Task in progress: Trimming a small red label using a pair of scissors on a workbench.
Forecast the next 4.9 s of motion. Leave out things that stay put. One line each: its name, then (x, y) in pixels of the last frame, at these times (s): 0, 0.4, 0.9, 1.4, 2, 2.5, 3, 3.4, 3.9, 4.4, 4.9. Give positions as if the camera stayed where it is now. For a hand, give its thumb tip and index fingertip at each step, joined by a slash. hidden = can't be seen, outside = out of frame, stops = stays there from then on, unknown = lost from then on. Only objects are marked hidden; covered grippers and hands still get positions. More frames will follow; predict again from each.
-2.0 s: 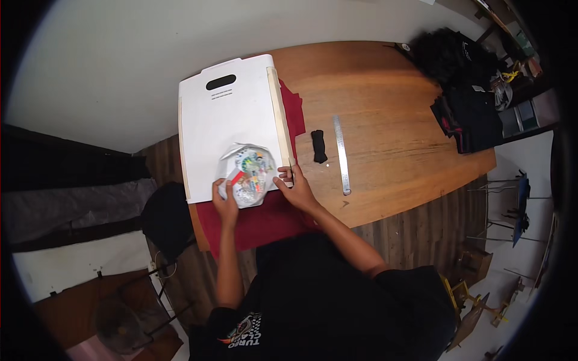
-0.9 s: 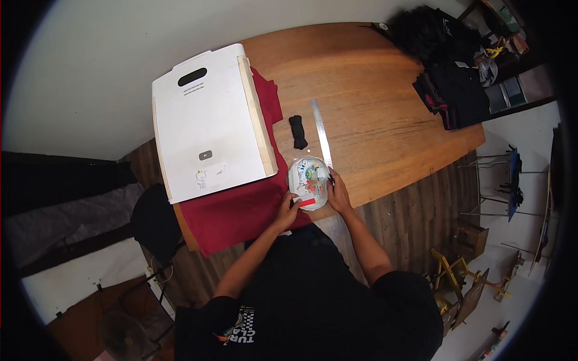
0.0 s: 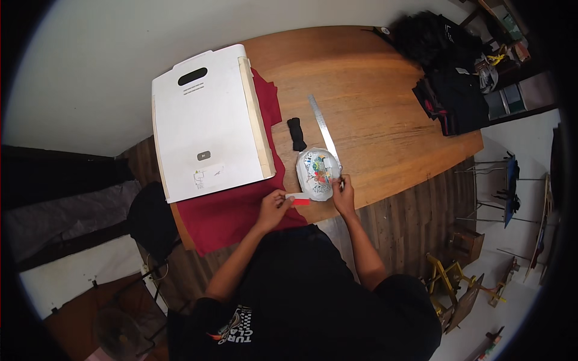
red and white label: (298, 199) (270, 177) (273, 191) (292, 202) (278, 201) (276, 202) (277, 202) (275, 201) (273, 200) (274, 201) (254, 177)
small black scissors: (341, 183) (298, 173) (349, 176) (293, 185) (271, 200) (269, 199) (269, 198) (267, 198) (265, 197) (266, 198) (245, 175)
left hand: (289, 197)/(288, 194) (260, 178)/(259, 173) (268, 191)/(269, 189) (288, 203)/(290, 197) (275, 203)/(277, 200) (272, 203)/(274, 202) (273, 202)/(274, 202) (271, 202)/(273, 201) (269, 201)/(271, 201) (270, 202)/(272, 201) (251, 178)/(246, 178)
right hand: (331, 177)/(334, 179) (276, 178)/(278, 173) (338, 174)/(347, 169) (293, 196)/(293, 183) (322, 167)/(323, 158) (314, 170)/(314, 159) (313, 172)/(316, 156) (314, 174)/(316, 165) (314, 176)/(313, 163) (317, 177)/(315, 169) (314, 173)/(315, 160)

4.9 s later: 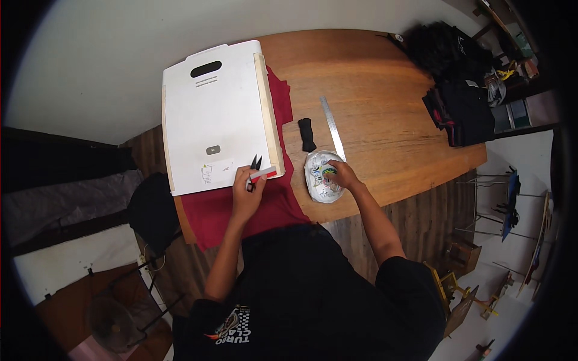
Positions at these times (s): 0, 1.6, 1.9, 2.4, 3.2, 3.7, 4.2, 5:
white bowl of stickers: (324, 176) (324, 176) (324, 176) (324, 176) (345, 183) (342, 182) (311, 179) (304, 172)
red and white label: (263, 174) (305, 187) (319, 175) (314, 188) (303, 195) (308, 188) hidden hidden
small black scissors: (254, 171) (258, 211) stops
bunch of green and multicolored stickers: (324, 168) (337, 153) (332, 164) (320, 184) (305, 189) (310, 178) hidden hidden
bunch of clear brown-printed stickers: hidden hidden hidden hidden hidden hidden (316, 180) (305, 176)
left hand: (260, 175)/(255, 174) (300, 190)/(298, 188) (314, 179)/(311, 177) (312, 187)/(309, 180) (304, 193)/(300, 187) (309, 190)/(292, 175) (298, 196)/(296, 178) (291, 192)/(289, 170)
right hand: (321, 174)/(323, 162) (335, 154)/(336, 150) (331, 162)/(333, 158) (325, 179)/(321, 174) (356, 202)/(354, 196) (353, 201)/(350, 195) (334, 193)/(338, 175) (314, 189)/(312, 167)

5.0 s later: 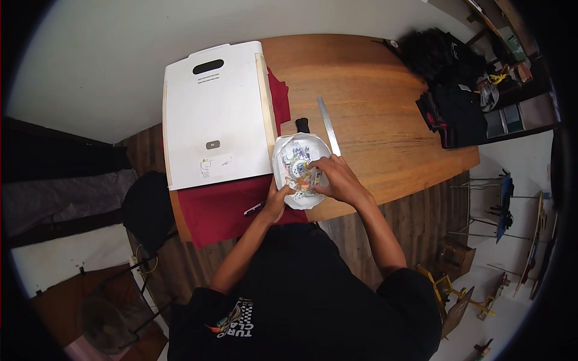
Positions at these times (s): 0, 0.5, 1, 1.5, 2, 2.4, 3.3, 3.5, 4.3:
bunch of clear brown-printed stickers: (302, 174) (302, 174) (301, 177) (302, 178) (307, 177) (308, 182) (310, 154) stops
left hand: (287, 189)/(285, 169) (287, 188)/(285, 169) (287, 190)/(285, 171) (285, 189)/(283, 170) (285, 187)/(285, 170) (278, 183)/(282, 170) (281, 175)/(290, 166) (281, 175)/(290, 166) (275, 174)/(285, 164)
right hand: (311, 186)/(309, 164) (307, 186)/(303, 158) (307, 185)/(303, 160) (308, 186)/(305, 167) (309, 185)/(304, 172) (308, 194)/(301, 182) (304, 155)/(309, 143) (304, 152)/(309, 139) (309, 142)/(310, 140)

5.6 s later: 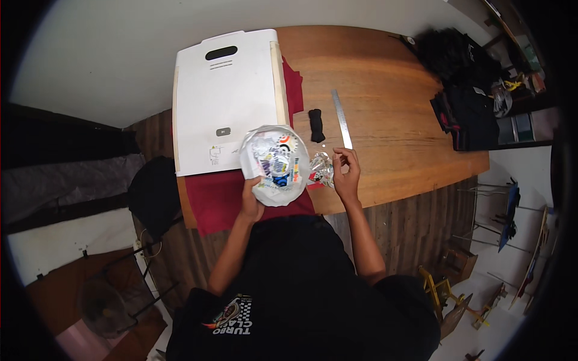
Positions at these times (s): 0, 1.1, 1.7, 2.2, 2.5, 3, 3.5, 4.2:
white bowl of stickers: (275, 165) (290, 166) (292, 164) (292, 163) (293, 162) (294, 163) (279, 164) (265, 162)
bunch of blue and purple stickers: (275, 166) (288, 168) (305, 148) (299, 156) (301, 152) (304, 147) (329, 147) (331, 166)
small round black-and-white sticker: hidden hidden hidden hidden hidden hidden (278, 170) (265, 167)
left hand: (253, 173)/(263, 161) (271, 174)/(277, 163) (272, 171)/(280, 160) (273, 169)/(281, 159) (274, 169)/(282, 158) (273, 169)/(282, 159) (259, 171)/(267, 160) (244, 169)/(252, 156)
right hand: (330, 159)/(332, 147) (298, 176)/(297, 164) (305, 139)/(303, 135) (297, 148)/(299, 147) (300, 142)/(304, 143) (306, 136)/(306, 134) (339, 135)/(332, 132) (337, 152)/(334, 152)

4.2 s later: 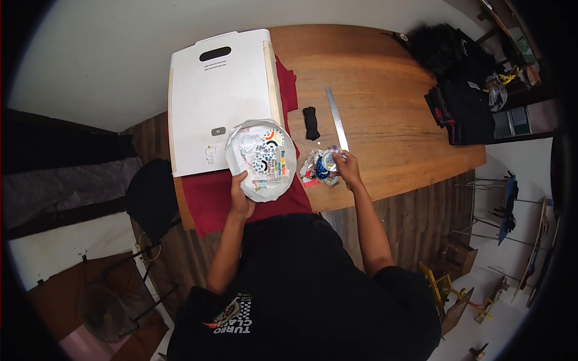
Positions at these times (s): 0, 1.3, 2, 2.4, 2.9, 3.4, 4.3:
white bowl of stickers: (261, 161) (269, 163) (282, 164) (287, 164) (288, 164) (295, 165) hidden
small round black-and-white sticker: (261, 165) (343, 157) hidden hidden hidden hidden hidden
left hand: (240, 168)/(248, 155) (250, 169)/(257, 157) (252, 163)/(270, 153) (259, 163)/(276, 154) (258, 163)/(275, 153) (265, 164)/(282, 156) unknown
right hand: (333, 149)/(330, 149) (346, 155)/(346, 153) (290, 152)/(290, 143) (284, 158)/(285, 149) (289, 165)/(292, 155) (289, 143)/(292, 133) (293, 163)/(290, 156)

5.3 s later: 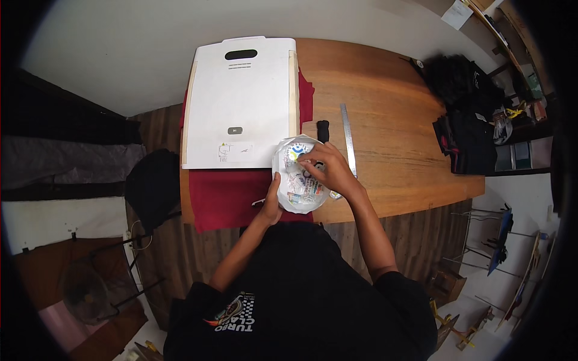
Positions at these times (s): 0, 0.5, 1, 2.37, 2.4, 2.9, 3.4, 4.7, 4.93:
white bowl of stickers: (301, 174) (289, 169) (293, 170) (295, 170) (294, 169) (293, 168) (300, 170) (300, 168) (304, 171)
small translucent sticker: (294, 156) (340, 162) hidden hidden hidden hidden hidden hidden hidden
left hand: (273, 171)/(290, 167) (259, 166)/(274, 160) (264, 168)/(280, 161) (266, 167)/(281, 161) (265, 167)/(281, 161) (264, 164)/(279, 158) (272, 168)/(286, 161) (271, 165)/(289, 159) (274, 166)/(291, 160)
right hand: (302, 165)/(299, 158) (343, 168)/(345, 165) (320, 166)/(319, 157) (304, 188)/(303, 181) (304, 187)/(303, 181) (342, 171)/(344, 168) (308, 164)/(317, 148) (305, 174)/(307, 156) (301, 181)/(306, 167)

